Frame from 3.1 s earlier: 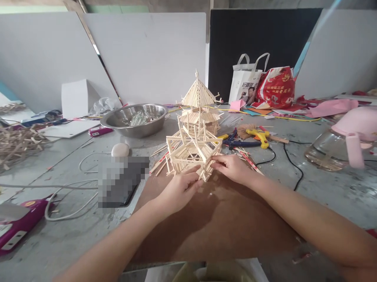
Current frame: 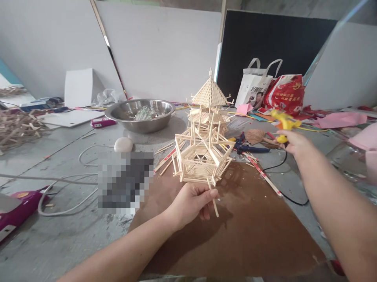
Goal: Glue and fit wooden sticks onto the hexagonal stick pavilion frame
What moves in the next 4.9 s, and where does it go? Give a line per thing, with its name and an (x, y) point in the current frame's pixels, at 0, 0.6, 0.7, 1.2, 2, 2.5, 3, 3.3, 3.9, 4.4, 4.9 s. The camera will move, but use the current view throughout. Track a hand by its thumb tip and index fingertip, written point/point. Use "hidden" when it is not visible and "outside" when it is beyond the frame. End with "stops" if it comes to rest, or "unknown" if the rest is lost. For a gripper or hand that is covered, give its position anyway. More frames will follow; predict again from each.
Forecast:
yellow hot glue gun: (285, 123) (266, 156) (257, 166) (248, 171) (247, 172) (247, 172) (247, 172) (248, 172) (251, 173) (254, 188) (255, 194)
short wooden stick: (213, 199) (210, 193) (210, 192) (208, 190) (207, 187) (207, 187) (207, 187) (207, 187) (204, 183) (199, 166) (203, 167)
left hand: (220, 191)/(214, 206) (215, 189)/(210, 205) (214, 189)/(212, 203) (212, 189)/(211, 200) (210, 188)/(210, 198) (211, 188)/(213, 196) (212, 189)/(214, 195) (212, 188)/(214, 196) (208, 180)/(205, 195) (187, 163)/(193, 167) (190, 164)/(196, 168)
right hand: (277, 121)/(273, 120) (259, 170)/(254, 170) (252, 177)/(248, 175) (246, 185)/(240, 184) (249, 179)/(246, 188) (248, 179)/(244, 187) (248, 178)/(252, 190) (248, 179)/(256, 193) (250, 183)/(241, 181) (244, 196)/(244, 185) (241, 199)/(244, 190)

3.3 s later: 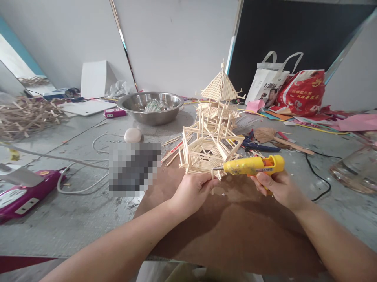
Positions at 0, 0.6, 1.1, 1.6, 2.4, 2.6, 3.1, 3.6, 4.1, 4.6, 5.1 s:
yellow hot glue gun: (256, 167) (261, 168) (263, 182) (264, 188) (264, 189) (265, 189) (268, 187) (264, 190) (264, 188) (266, 187) (267, 188)
short wooden stick: (212, 180) (209, 175) (206, 158) stops
left hand: (216, 181)/(218, 189) (214, 173)/(209, 187) (194, 153)/(200, 158) (197, 155)/(202, 159) stops
right hand: (255, 175)/(262, 189) (257, 179)/(248, 177) (250, 191)/(250, 180) (246, 194)/(250, 185) (245, 194)/(253, 188) (244, 192)/(252, 186) (246, 193)/(251, 185) (245, 192)/(250, 190) (245, 190)/(251, 189) (244, 189)/(251, 188) (245, 190)/(250, 186)

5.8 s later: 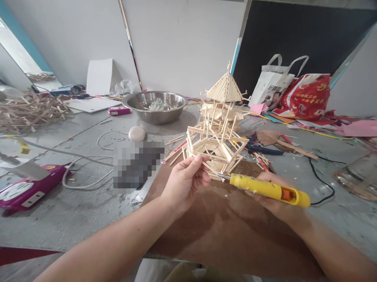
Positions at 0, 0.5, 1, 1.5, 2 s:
yellow hot glue gun: (270, 190) (269, 186) (279, 171) (284, 150) (294, 146)
short wooden stick: (214, 158) (214, 158) (214, 159) (216, 184) (220, 188)
left hand: (204, 155)/(209, 161) (204, 156)/(209, 160) (206, 159)/(211, 165) (222, 180)/(222, 194) (229, 191)/(235, 199)
right hand: (248, 191)/(255, 191) (247, 189)/(254, 188) (256, 174)/(259, 170) (273, 152)/(274, 152) (292, 147)/(285, 142)

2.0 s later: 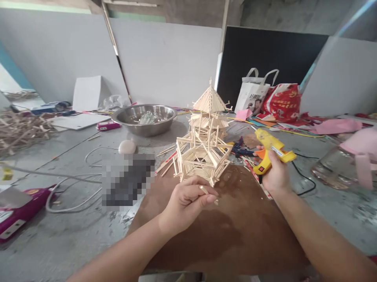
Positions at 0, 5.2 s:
yellow hot glue gun: (271, 149) (256, 133)
short wooden stick: (208, 194) (264, 172)
left hand: (216, 197)/(222, 203) (272, 168)/(269, 179)
right hand: (269, 150)/(265, 146) (324, 155)/(315, 151)

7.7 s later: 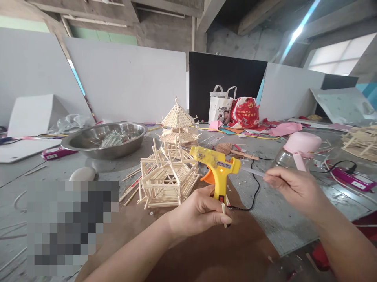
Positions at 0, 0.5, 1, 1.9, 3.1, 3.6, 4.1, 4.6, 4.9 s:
yellow hot glue gun: (218, 165) (218, 167) (219, 163) (232, 178) (227, 191) (226, 191) (220, 212) (216, 212) (215, 212)
short wooden stick: (224, 215) (225, 216) (224, 211) (178, 212) (164, 200) (164, 200) (168, 195) stops
translucent glue stick: (259, 173) (260, 173) (257, 175) (263, 182) (249, 187) (248, 188) (254, 226) stops
left hand: (235, 223)/(234, 232) (236, 225)/(235, 235) (235, 216)/(235, 224) (181, 206)/(187, 216) (164, 196)/(169, 198) stops
right hand: (267, 177)/(268, 184) (266, 178)/(265, 177) (269, 203)/(263, 199) (228, 188)/(223, 186) (222, 199)/(217, 202) (221, 199)/(216, 203) (212, 218)/(213, 216) stops

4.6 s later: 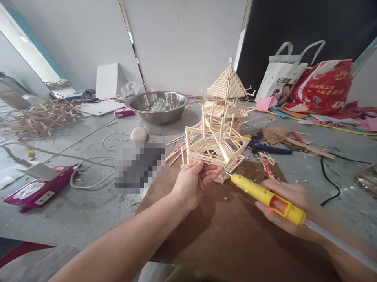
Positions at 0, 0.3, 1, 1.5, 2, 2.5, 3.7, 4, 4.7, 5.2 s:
yellow hot glue gun: (267, 199) (267, 199) (265, 200) (262, 200) (262, 200) (262, 201) (259, 199) (258, 200) (255, 201) (254, 200)
translucent glue stick: (339, 243) (338, 242) (334, 244) (331, 253) (331, 253) (332, 252) (327, 255) (325, 256) (315, 260) (313, 259)

